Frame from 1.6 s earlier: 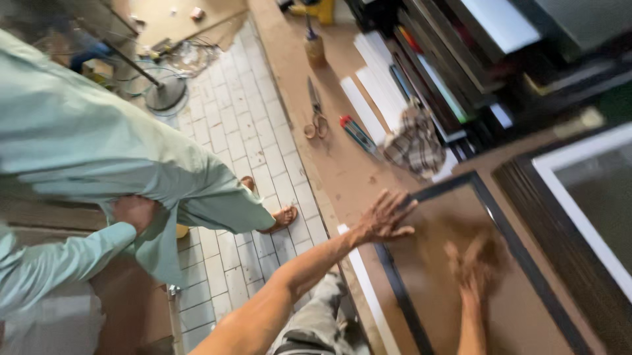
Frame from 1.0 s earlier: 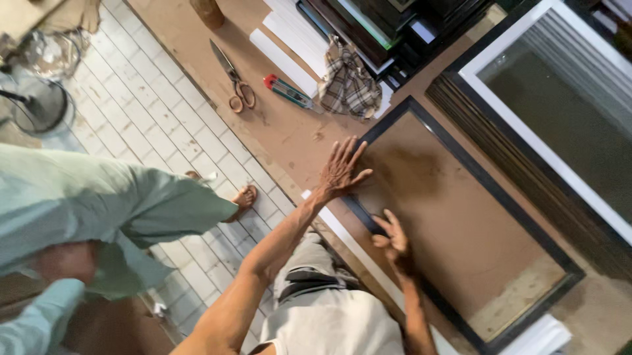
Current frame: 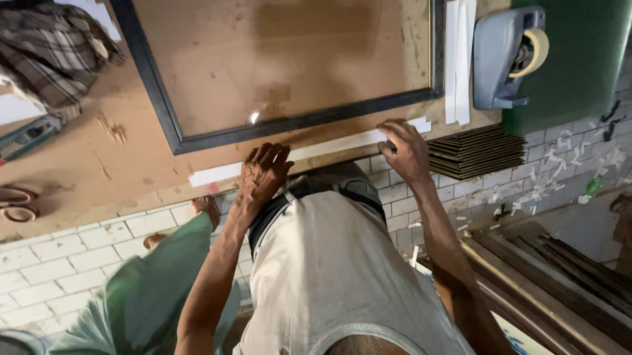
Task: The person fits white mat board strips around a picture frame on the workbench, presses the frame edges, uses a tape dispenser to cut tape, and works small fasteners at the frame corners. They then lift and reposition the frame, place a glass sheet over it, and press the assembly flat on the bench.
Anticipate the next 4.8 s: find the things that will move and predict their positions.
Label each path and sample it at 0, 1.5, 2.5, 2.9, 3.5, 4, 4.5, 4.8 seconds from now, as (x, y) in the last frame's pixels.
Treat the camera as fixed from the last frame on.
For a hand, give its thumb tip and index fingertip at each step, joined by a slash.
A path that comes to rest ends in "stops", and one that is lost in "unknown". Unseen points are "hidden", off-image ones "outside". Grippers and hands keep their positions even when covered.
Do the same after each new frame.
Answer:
long white mat board strip: (314, 151) (305, 143) (314, 108) (306, 110) stops
left hand: (288, 164)/(287, 150) (276, 150)/(274, 133) (210, 144)/(190, 135) (215, 147)/(187, 137) (211, 147)/(187, 136) (277, 167)/(267, 149) (277, 167)/(276, 153) (277, 166)/(277, 155)
right hand: (380, 144)/(379, 127) (400, 126)/(396, 116) (422, 84)/(430, 72) (423, 89)/(430, 78) (428, 86)/(435, 80) (401, 137)/(401, 122) (401, 134)/(401, 125) (397, 135)/(394, 120)

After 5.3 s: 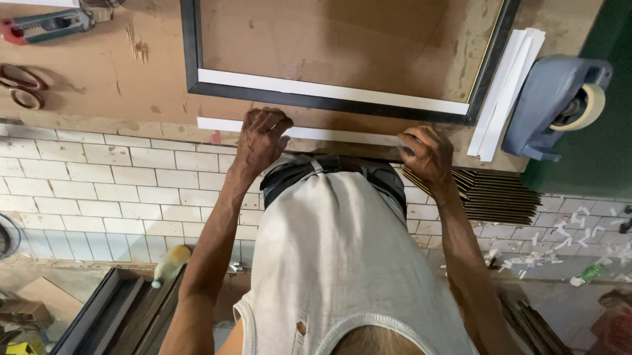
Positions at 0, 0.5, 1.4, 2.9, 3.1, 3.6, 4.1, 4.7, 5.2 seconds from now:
long white mat board strip: (326, 135) (289, 123) outside outside outside outside stops
short white mat board strip: hidden hidden hidden hidden hidden (484, 93) (476, 90) (473, 40) (467, 44)
left hand: (286, 139)/(290, 124) (298, 128)/(305, 116) outside outside outside (309, 22)/outside (337, 48)/(326, 10) (436, 35)/outside (473, 27)/outside
right hand: (400, 146)/(402, 136) (375, 156)/(368, 145) outside (456, 11)/outside (486, 20)/outside (460, 148)/(474, 143) (453, 145)/(468, 139) (455, 109)/(455, 101) (470, 123)/(482, 115)

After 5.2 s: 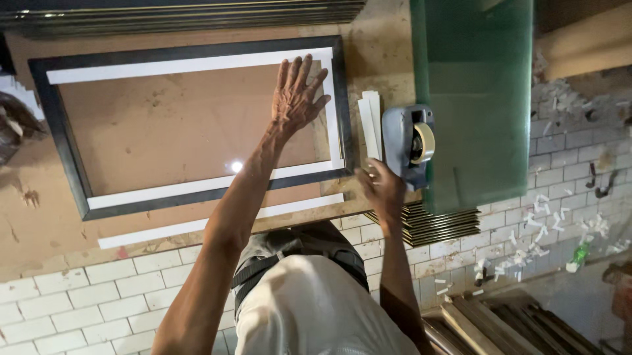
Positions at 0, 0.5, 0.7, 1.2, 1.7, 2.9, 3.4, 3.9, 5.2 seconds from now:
right hand: (357, 172)/(368, 161) (421, 218)/(429, 210) (438, 212)/(443, 203) (416, 175)/(414, 170) (428, 175)/(424, 168) (418, 199)/(422, 197) (383, 126)/(386, 112) (351, 51)/(348, 48) (337, 54)/(336, 45)

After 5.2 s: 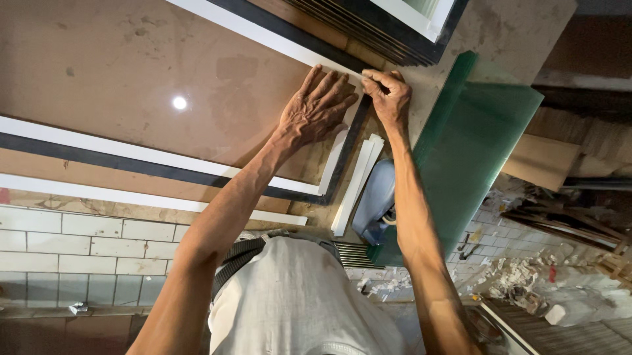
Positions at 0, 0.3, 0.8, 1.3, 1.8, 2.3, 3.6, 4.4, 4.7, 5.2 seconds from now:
left hand: (345, 128)/(355, 95) (346, 128)/(355, 95) (345, 129)/(355, 95) (345, 128)/(357, 93) (346, 127)/(355, 93) (344, 129)/(355, 96) (344, 131)/(357, 81) (346, 129)/(361, 76) stops
right hand: (364, 80)/(366, 72) (362, 82)/(366, 72) (363, 81)/(366, 72) (368, 83)/(369, 70) (372, 80)/(376, 71) (366, 82)/(369, 75) (368, 89)/(385, 58) (369, 113)/(379, 100) (353, 118)/(364, 97) (348, 124)/(360, 95)

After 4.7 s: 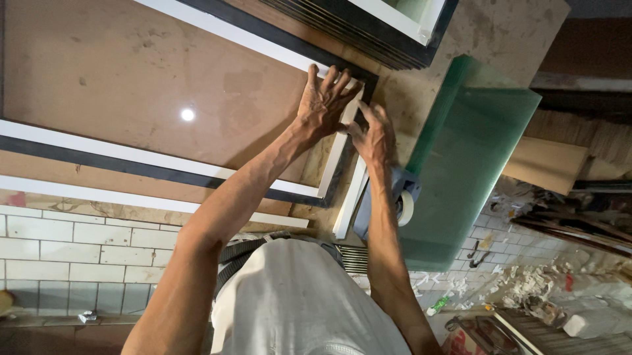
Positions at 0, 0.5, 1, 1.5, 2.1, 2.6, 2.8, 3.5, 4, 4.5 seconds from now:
left hand: (347, 135)/(360, 81) (348, 135)/(362, 78) (341, 133)/(361, 65) (340, 126)/(347, 88) (290, 153)/(327, 145) (296, 151)/(329, 146) (296, 154)/(329, 145) (306, 185)/(325, 172) (306, 190)/(327, 183) (295, 157)/(333, 148)
right hand: (352, 122)/(362, 102) (347, 128)/(358, 99) (345, 127)/(354, 99) (327, 179)/(337, 160) (350, 235)/(361, 228) (326, 227)/(341, 227) (347, 241)/(354, 240) (376, 232)/(377, 229) (378, 242)/(383, 236) (367, 247)/(369, 244)

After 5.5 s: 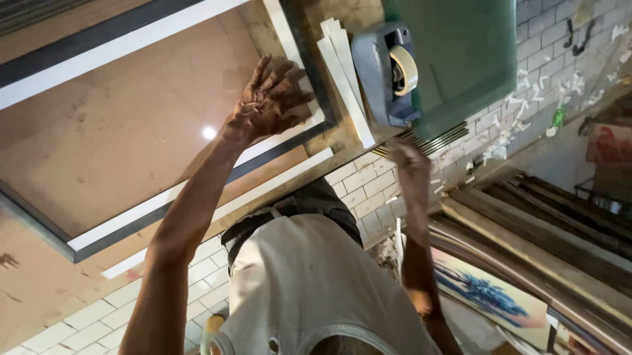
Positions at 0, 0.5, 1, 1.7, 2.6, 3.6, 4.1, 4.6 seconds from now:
left hand: (305, 126)/(317, 104) (310, 124)/(319, 102) (258, 97)/(285, 57) (252, 114)/(276, 53) (314, 127)/(315, 121) (304, 119)/(311, 94) (275, 111)/(290, 76) (275, 86)/(295, 71)
right hand: (391, 150)/(390, 142) (322, 139)/(338, 108) (322, 128)/(333, 100) (327, 134)/(331, 111) (323, 131)/(325, 111) (331, 131)/(328, 127) (327, 136)/(324, 132) (325, 136)/(322, 133)

